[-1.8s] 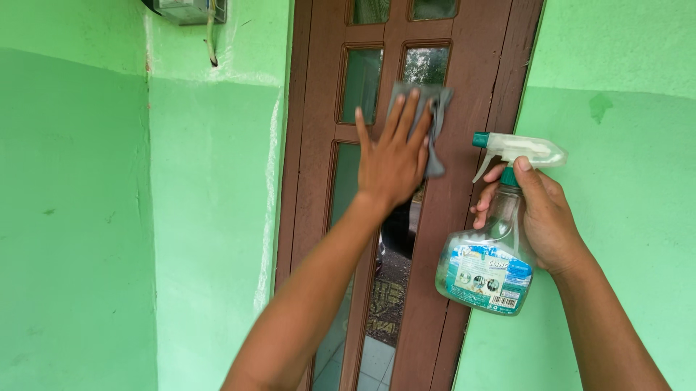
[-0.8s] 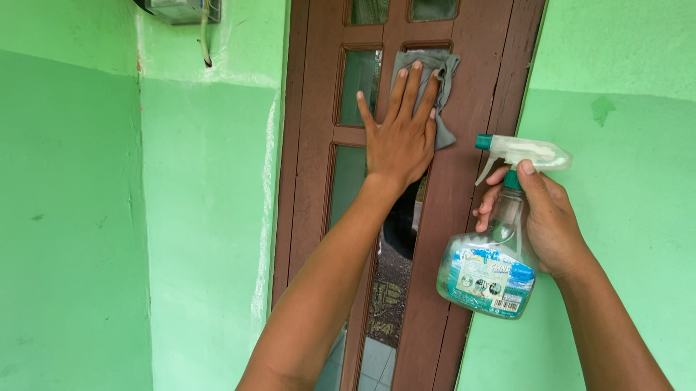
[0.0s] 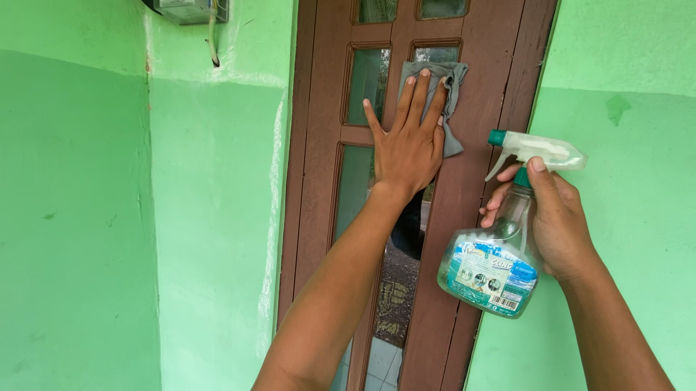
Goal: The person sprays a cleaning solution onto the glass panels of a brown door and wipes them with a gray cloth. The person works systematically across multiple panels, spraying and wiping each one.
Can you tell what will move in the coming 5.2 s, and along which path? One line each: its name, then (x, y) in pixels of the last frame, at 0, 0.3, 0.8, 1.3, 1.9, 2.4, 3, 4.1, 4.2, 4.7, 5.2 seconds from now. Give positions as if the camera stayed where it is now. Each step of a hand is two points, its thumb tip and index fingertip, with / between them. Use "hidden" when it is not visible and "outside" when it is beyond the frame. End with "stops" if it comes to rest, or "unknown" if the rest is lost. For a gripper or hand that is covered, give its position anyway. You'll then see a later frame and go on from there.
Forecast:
gray cloth: (434, 104) (413, 219) (427, 112) (411, 232) (393, 287) (377, 314) (394, 386) outside outside outside (326, 321)
clear spray bottle with teal nozzle: (505, 232) (507, 233) (505, 230) (506, 230) (494, 233) (475, 346) outside outside outside outside (479, 377)
left hand: (435, 126)/(440, 87) (419, 233)/(422, 198) (432, 131)/(436, 93) (413, 248)/(417, 214) (381, 308)/(404, 285) (339, 296)/(380, 275) (365, 377)/(398, 360) outside outside outside/(392, 383) (330, 334)/(328, 312)
right hand: (537, 156)/(502, 179) (537, 157)/(502, 182) (535, 159)/(500, 181) (532, 156)/(501, 181) (512, 166)/(488, 189) (482, 282)/(459, 293) (455, 380)/(437, 373) outside outside outside/(442, 385) (500, 309)/(482, 299)

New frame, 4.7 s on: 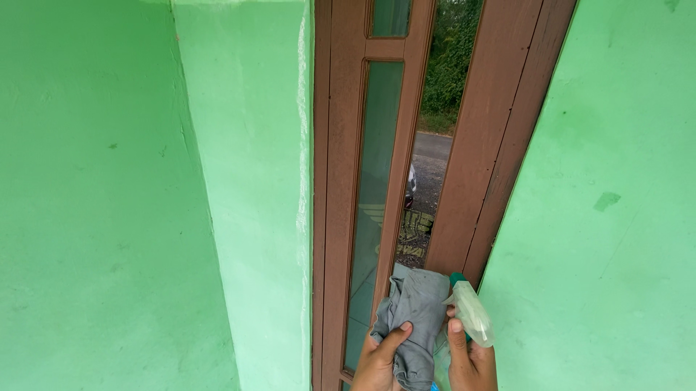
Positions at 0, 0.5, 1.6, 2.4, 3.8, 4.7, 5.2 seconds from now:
gray cloth: (414, 320) (351, 254) (327, 160) (350, 153) (435, 132) (451, 81) (444, 124)
clear spray bottle with teal nozzle: (458, 348) (481, 304) (540, 187) (544, 185) (549, 186) (538, 185) (539, 186)
left hand: (407, 325)/(408, 303) (354, 265)/(353, 246) (341, 183)/(332, 154) (361, 176)/(354, 150) (446, 161)/(444, 120) (474, 105)/(465, 62) (450, 144)/(451, 103)
right hand: (457, 319)/(452, 307) (508, 251)/(494, 241) (536, 135)/(525, 126) (542, 138)/(538, 129) (545, 139)/(540, 131) (535, 137)/(532, 128) (534, 140)/(530, 132)

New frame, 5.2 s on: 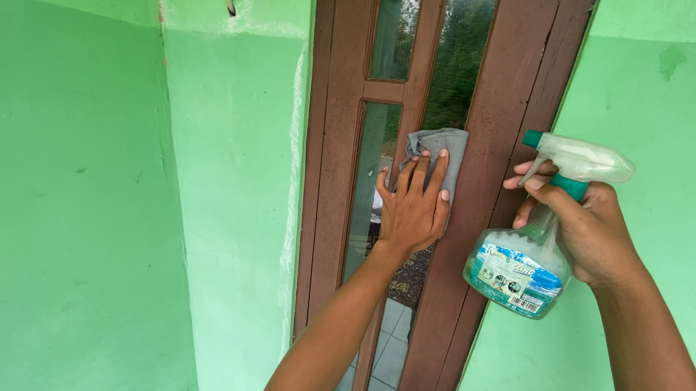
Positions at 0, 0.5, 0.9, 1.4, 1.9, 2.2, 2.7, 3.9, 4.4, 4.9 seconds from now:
gray cloth: (435, 168) (445, 100) (457, 43) (415, 227) (438, 128) (443, 123) (430, 178) (429, 154) (440, 108) (423, 183)
clear spray bottle with teal nozzle: (537, 232) (533, 233) (536, 231) (536, 241) (534, 238) (537, 229) (537, 226) (524, 249) (525, 247) (535, 232)
left hand: (442, 188)/(441, 148) (460, 129)/(453, 87) (473, 73)/(470, 28) (448, 258)/(424, 212) (474, 161)/(445, 113) (478, 157)/(449, 106) (466, 215)/(439, 159) (435, 182)/(436, 146) (446, 135)/(448, 95) (431, 209)/(432, 170)
right hand: (528, 186)/(523, 178) (524, 182)/(519, 179) (526, 181)/(522, 175) (530, 193)/(525, 187) (528, 190)/(522, 183) (531, 180)/(522, 171) (530, 177)/(523, 166) (518, 203)/(516, 198) (514, 198)/(510, 195) (522, 184)/(518, 183)

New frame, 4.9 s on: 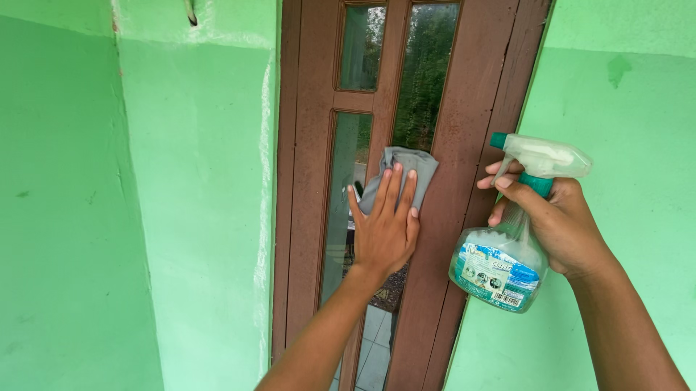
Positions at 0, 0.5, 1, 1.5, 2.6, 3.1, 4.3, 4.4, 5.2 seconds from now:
gray cloth: (401, 184) (413, 98) (390, 242) (433, 267) (324, 255) (299, 247) (339, 93) (335, 117) (330, 170)
clear spray bottle with teal nozzle: (513, 229) (505, 238) (499, 268) (478, 329) (339, 336) (279, 319) (214, 175) (217, 166) (211, 167)
left hand: (411, 209)/(411, 170) (421, 133)/(423, 91) (387, 269)/(389, 240) (411, 260)/(421, 238) (328, 346)/(319, 270) (285, 314)/(287, 261) (216, 157)/(243, 135) (217, 148)/(243, 128) (207, 142)/(241, 132)
right hand: (500, 182)/(495, 181) (492, 192)/(486, 183) (486, 221)/(479, 211) (464, 283)/(454, 252) (325, 300)/(329, 281) (270, 296)/(302, 265) (336, 115)/(338, 97) (332, 149)/(331, 117) (322, 201)/(324, 166)

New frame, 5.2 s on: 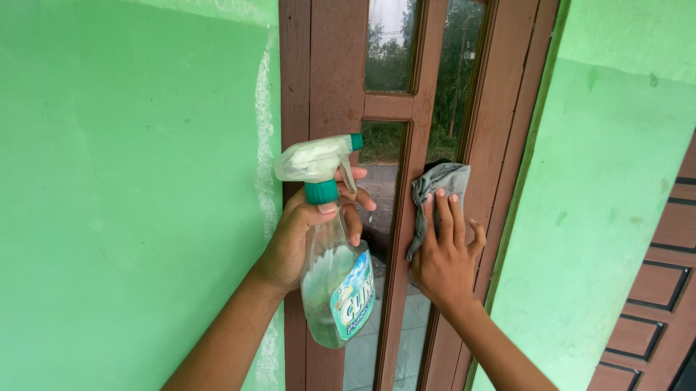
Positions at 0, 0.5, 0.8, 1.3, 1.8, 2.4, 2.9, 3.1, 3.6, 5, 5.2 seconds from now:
gray cloth: (439, 199) (464, 130) (452, 195) (459, 163) (470, 89) (455, 168) (459, 192) (450, 229) (456, 172) (443, 214) (445, 196)
clear spray bottle with teal nozzle: (333, 248) (328, 254) (320, 261) (349, 263) (364, 281) (387, 271) (395, 263) (392, 265) (381, 269) (386, 262) (393, 260)
left hand: (329, 206)/(363, 174) (330, 213)/(359, 178) (340, 211)/(361, 194) (366, 225)/(371, 201) (389, 251)/(395, 219) (413, 242)/(415, 216) (414, 234)/(414, 207) (413, 237)/(414, 210) (401, 242)/(403, 216) (406, 237)/(409, 213) (414, 237)/(418, 211)
right hand: (428, 239)/(434, 195) (445, 182)/(458, 129) (442, 228)/(447, 185) (441, 210)/(451, 157) (452, 138)/(462, 78) (442, 206)/(446, 158) (446, 227)/(452, 188) (441, 257)/(442, 220) (457, 188)/(455, 153) (444, 238)/(441, 205) (448, 222)/(439, 187)

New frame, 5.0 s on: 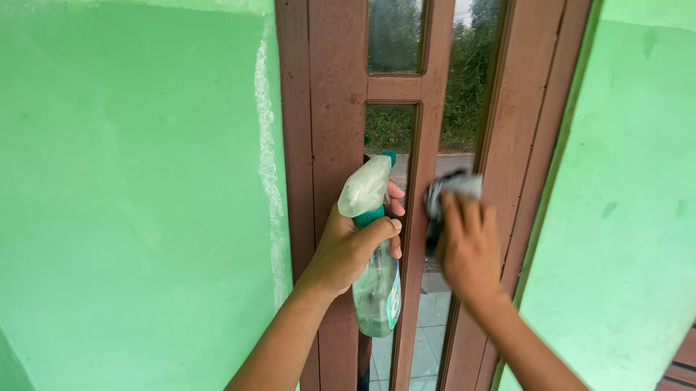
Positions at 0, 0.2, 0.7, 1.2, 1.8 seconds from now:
gray cloth: (450, 200) (451, 180) (485, 40) outside (467, 103)
clear spray bottle with teal nozzle: (373, 250) (378, 248) (380, 235) (372, 239) (378, 244)
left hand: (396, 223)/(401, 198) (402, 224)/(408, 196) (405, 208)/(412, 179) (397, 204)/(403, 176) (406, 209)/(412, 179)
right hand: (451, 227)/(447, 190) (455, 209)/(445, 170) (485, 80)/(480, 29) (497, 26)/outside (463, 133)/(463, 83)

